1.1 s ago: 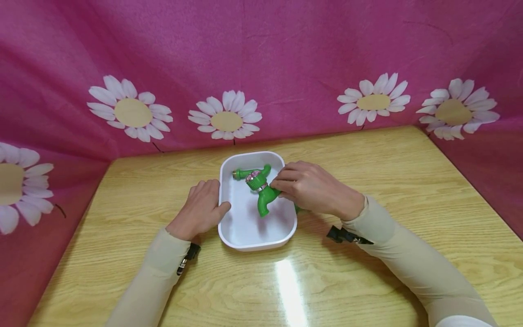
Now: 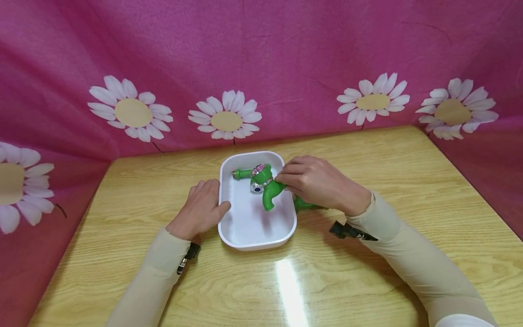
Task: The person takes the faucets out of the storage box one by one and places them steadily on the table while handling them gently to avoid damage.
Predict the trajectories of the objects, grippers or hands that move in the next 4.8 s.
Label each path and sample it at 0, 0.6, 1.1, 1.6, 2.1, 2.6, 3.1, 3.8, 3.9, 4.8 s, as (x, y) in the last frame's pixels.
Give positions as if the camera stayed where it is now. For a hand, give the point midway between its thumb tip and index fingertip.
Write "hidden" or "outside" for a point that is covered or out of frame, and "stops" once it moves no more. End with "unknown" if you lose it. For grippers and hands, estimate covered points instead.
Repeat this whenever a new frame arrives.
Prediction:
green faucet with metal hose nozzle: (274, 187) (279, 183) (284, 178) (287, 175) (289, 175) (290, 174) (292, 174) (287, 176) (286, 177) (286, 182)
right hand: (282, 184) (286, 181) (291, 175) (296, 172) (298, 173) (299, 173) (301, 172) (296, 174) (295, 174) (294, 179)

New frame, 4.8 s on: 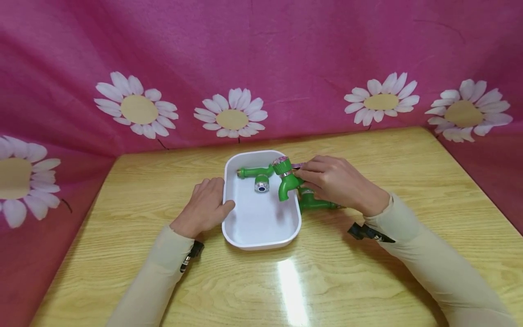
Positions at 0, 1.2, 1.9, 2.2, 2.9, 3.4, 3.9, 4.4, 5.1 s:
green faucet with metal hose nozzle: (291, 182) (302, 180) (306, 176) (308, 174) (310, 173) (312, 171) (315, 170) (317, 168) (321, 166)
right hand: (300, 179) (310, 177) (314, 175) (316, 174) (319, 173) (321, 171) (324, 170) (326, 170) (328, 169)

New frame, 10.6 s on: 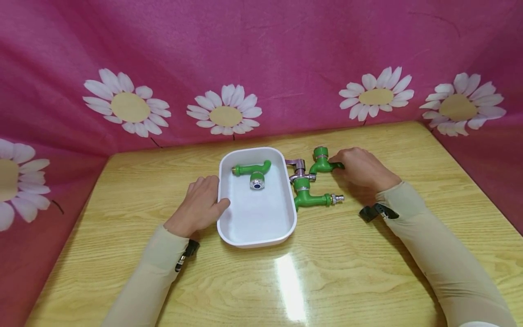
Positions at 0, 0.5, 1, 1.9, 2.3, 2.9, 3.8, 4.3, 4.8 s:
right hand: (333, 168) (333, 169) (333, 169) (328, 164) (323, 164) (309, 164) (286, 172) (274, 176) (266, 181)

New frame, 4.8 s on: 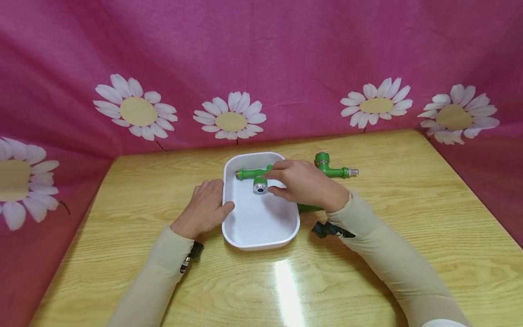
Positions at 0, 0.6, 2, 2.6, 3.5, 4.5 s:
green faucet with chrome-capped knob: (258, 174) (258, 174) (258, 174) (258, 174) (256, 183) (257, 187)

